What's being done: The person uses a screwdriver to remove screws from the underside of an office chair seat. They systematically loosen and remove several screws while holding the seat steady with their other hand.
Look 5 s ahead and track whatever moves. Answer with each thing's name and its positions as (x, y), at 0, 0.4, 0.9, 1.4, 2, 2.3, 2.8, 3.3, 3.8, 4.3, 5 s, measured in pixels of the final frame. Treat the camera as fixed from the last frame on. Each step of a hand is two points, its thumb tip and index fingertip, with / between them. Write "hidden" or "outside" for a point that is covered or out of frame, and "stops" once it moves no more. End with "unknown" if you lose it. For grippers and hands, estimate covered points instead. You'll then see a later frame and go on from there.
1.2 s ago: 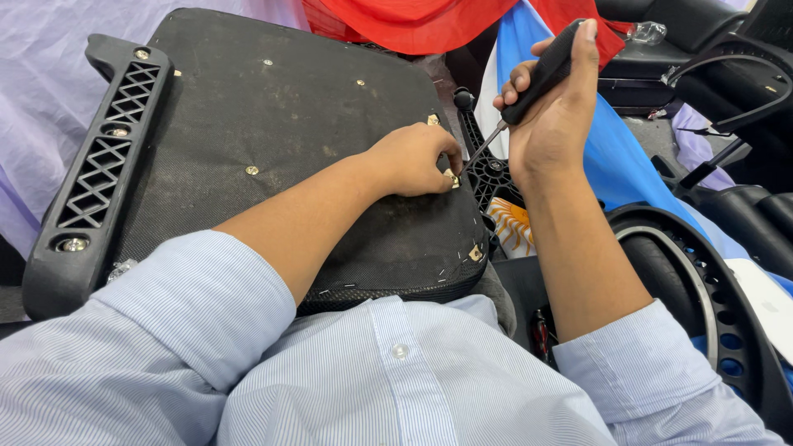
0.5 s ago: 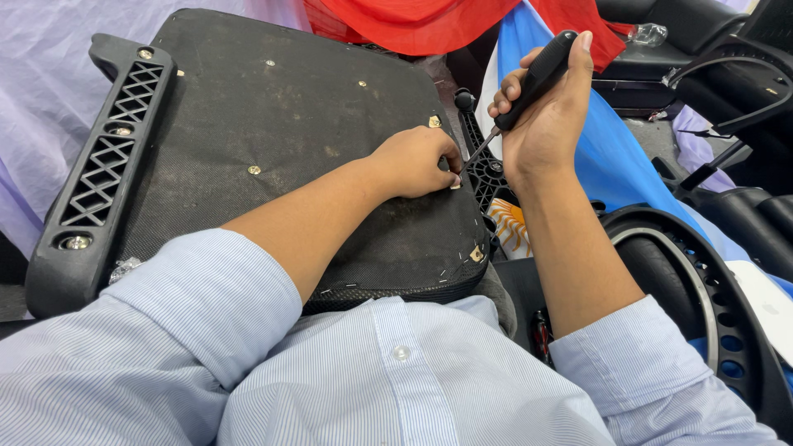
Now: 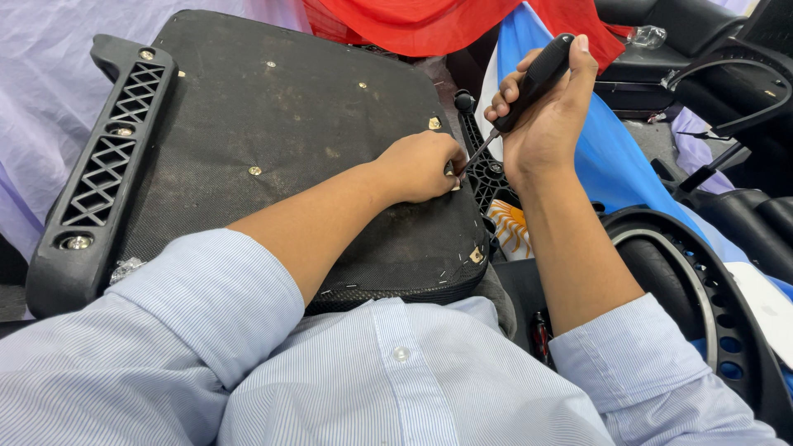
left hand: (455, 185)/(456, 175) (447, 182)/(457, 175) (446, 178)/(454, 175) (447, 178)/(459, 173) (451, 178)/(459, 181) (448, 177)/(458, 179) (446, 178)/(456, 174) (457, 189)/(456, 179) (457, 190)/(453, 180) (458, 193)/(442, 176) (435, 161)/(423, 154)
right hand: (591, 45)/(528, 72) (594, 48)/(526, 78) (576, 31)/(537, 24) (585, 25)/(558, 42) (562, 20)/(544, 37) (565, 20)/(547, 37) (569, 17)/(544, 42) (570, 17)/(544, 32) (570, 16)/(536, 47) (567, 13)/(531, 30) (557, 15)/(537, 36)

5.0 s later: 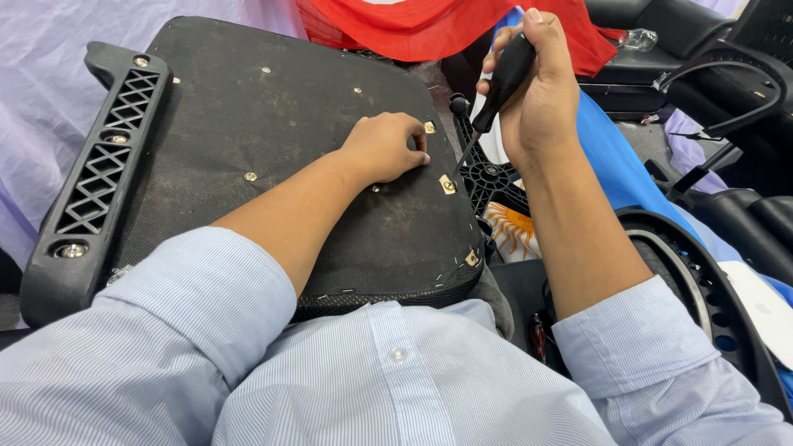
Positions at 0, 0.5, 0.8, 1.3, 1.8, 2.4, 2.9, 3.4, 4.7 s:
right hand: (542, 16)/(523, 37) (572, 16)/(538, 38) (557, 23)/(542, 31) (571, 17)/(528, 39) (565, 19)/(536, 47) (568, 22)/(544, 48) (565, 13)/(528, 30) (550, 20)/(522, 41) (562, 18)/(527, 45)

